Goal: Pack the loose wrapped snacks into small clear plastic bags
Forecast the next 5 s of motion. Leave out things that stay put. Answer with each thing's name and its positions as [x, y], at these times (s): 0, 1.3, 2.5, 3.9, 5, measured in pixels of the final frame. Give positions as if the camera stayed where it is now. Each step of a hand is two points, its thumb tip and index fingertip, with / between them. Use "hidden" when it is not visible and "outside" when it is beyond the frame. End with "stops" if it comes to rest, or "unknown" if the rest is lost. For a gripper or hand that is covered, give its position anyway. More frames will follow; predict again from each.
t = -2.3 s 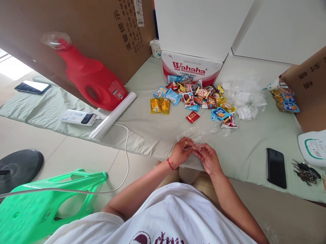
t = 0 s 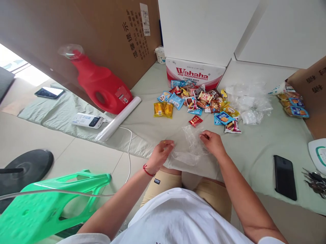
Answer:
clear plastic wrap sheet: [188, 146] [200, 145] [201, 147] [193, 154] [193, 154]
blue biscuit packet: [224, 118] [224, 118] [224, 118] [217, 120] [186, 147]
white chocolate pie packet: [232, 127] [232, 127] [232, 127] [224, 118] [202, 147]
left hand: [175, 144]/[174, 142] [188, 147]/[188, 141] [188, 137]/[188, 128] [185, 139]/[185, 128] [184, 138]/[185, 129]
right hand: [200, 136]/[200, 137] [220, 135]/[222, 134] [212, 156]/[211, 146] [222, 118]/[225, 118] [205, 150]/[202, 143]

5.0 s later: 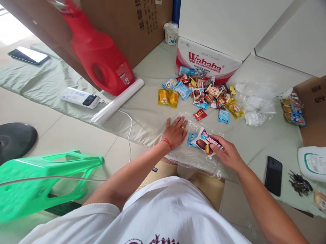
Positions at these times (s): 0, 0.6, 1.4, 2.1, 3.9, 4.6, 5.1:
clear plastic wrap sheet: [196, 153] [196, 153] [202, 147] [194, 148] [201, 154] [201, 151] [194, 145]
white chocolate pie packet: [206, 142] [196, 140] [197, 142] [196, 142] [197, 138] [195, 138] [193, 138]
left hand: [187, 130]/[188, 121] [187, 130]/[188, 121] [183, 130]/[183, 119] [177, 135]/[184, 131] [191, 145]/[197, 148] [191, 146]/[194, 147] [187, 154]/[189, 147]
right hand: [210, 145]/[206, 138] [196, 146]/[193, 136] [204, 123]/[203, 123] [200, 151]/[190, 149] [202, 151]/[193, 149] [203, 139]/[198, 137] [198, 135]/[195, 134]

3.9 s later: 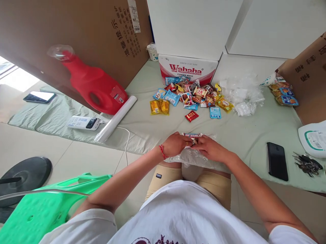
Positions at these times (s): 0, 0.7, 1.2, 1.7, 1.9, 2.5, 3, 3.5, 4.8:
clear plastic wrap sheet: [193, 150] [193, 148] [188, 144] [183, 139] [185, 139] [187, 139] [186, 138] [198, 143] [195, 142]
left hand: [187, 145]/[194, 147] [187, 146]/[191, 147] [184, 155]/[186, 147] [170, 133]/[166, 128] [182, 144]/[174, 124] [178, 129]/[175, 134] [180, 125]/[179, 133] [194, 141]/[193, 137] [195, 144]/[196, 140]
right hand: [198, 149]/[190, 149] [197, 138]/[192, 137] [193, 135]/[191, 135] [193, 136]/[192, 138] [193, 136]/[192, 138] [195, 133]/[194, 136] [189, 140]/[183, 136] [202, 139]/[198, 135] [201, 141]/[202, 145]

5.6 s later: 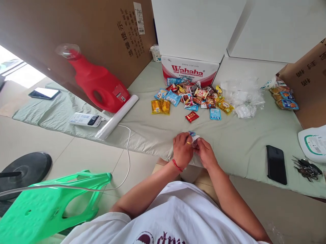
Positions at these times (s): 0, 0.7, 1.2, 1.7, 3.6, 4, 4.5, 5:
clear plastic wrap sheet: [195, 139] [201, 145] [283, 131] hidden [284, 88] stops
blue biscuit packet: hidden [201, 145] [285, 131] hidden [284, 88] stops
clear plastic wrap sheet: hidden hidden [243, 112] [243, 112] [243, 112] [239, 120] [210, 136] [226, 132]
small folded plastic wrap piece: hidden hidden hidden hidden hidden hidden [193, 130] [198, 117]
left hand: [191, 143]/[193, 138] [204, 144]/[200, 141] [174, 133]/[173, 130] [174, 133]/[179, 124] [171, 133]/[173, 131] [185, 133]/[185, 132] [191, 128]/[188, 135] [194, 120]/[189, 120]
right hand: [198, 138]/[194, 142] [206, 151]/[205, 146] [286, 126]/[285, 128] unknown

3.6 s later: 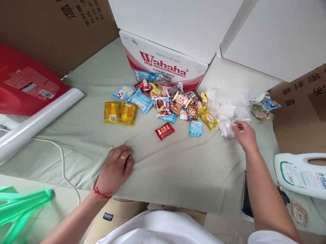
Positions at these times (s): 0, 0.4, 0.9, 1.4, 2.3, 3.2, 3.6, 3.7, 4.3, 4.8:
clear plastic wrap sheet: [228, 129] [222, 146] [183, 171] [205, 162] [180, 179] [182, 179] [178, 175] [172, 179] [169, 191] [161, 181]
small folded plastic wrap piece: hidden hidden [150, 178] [161, 157] [161, 165] stops
left hand: [131, 157]/[134, 154] [148, 165]/[149, 161] [155, 161]/[153, 168] [159, 153]/[157, 144] [161, 166]/[158, 171] [147, 163]/[141, 165] [144, 168]/[139, 167] [146, 172]/[141, 169] [144, 165]/[142, 150] [153, 157]/[148, 166]
right hand: [227, 130]/[229, 127] [217, 148]/[221, 151] [202, 171]/[202, 171] [223, 181]/[223, 177] [199, 173]/[197, 173] [207, 185]/[207, 183] [210, 174]/[211, 168] [184, 181]/[187, 163] [160, 217]/[157, 222] [183, 220]/[176, 218]

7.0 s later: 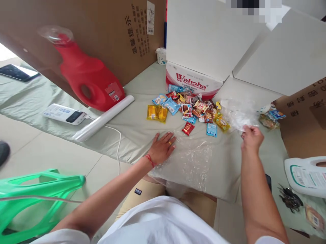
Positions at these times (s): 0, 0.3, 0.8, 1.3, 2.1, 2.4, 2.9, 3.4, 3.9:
brown and orange snack packet: hidden hidden [210, 115] [185, 155] [188, 154] [184, 156] stops
brown patterned snack packet: [209, 116] [209, 116] [209, 116] [209, 116] [209, 116] [209, 116] [214, 113] [184, 152] [186, 153]
right hand: [246, 125]/[247, 127] [224, 122]/[224, 119] [209, 114]/[211, 111] [187, 158]/[191, 150] [186, 158]/[187, 146] [200, 141]/[200, 139] [215, 118]/[216, 116] [188, 152]/[187, 148] [196, 140]/[197, 136]

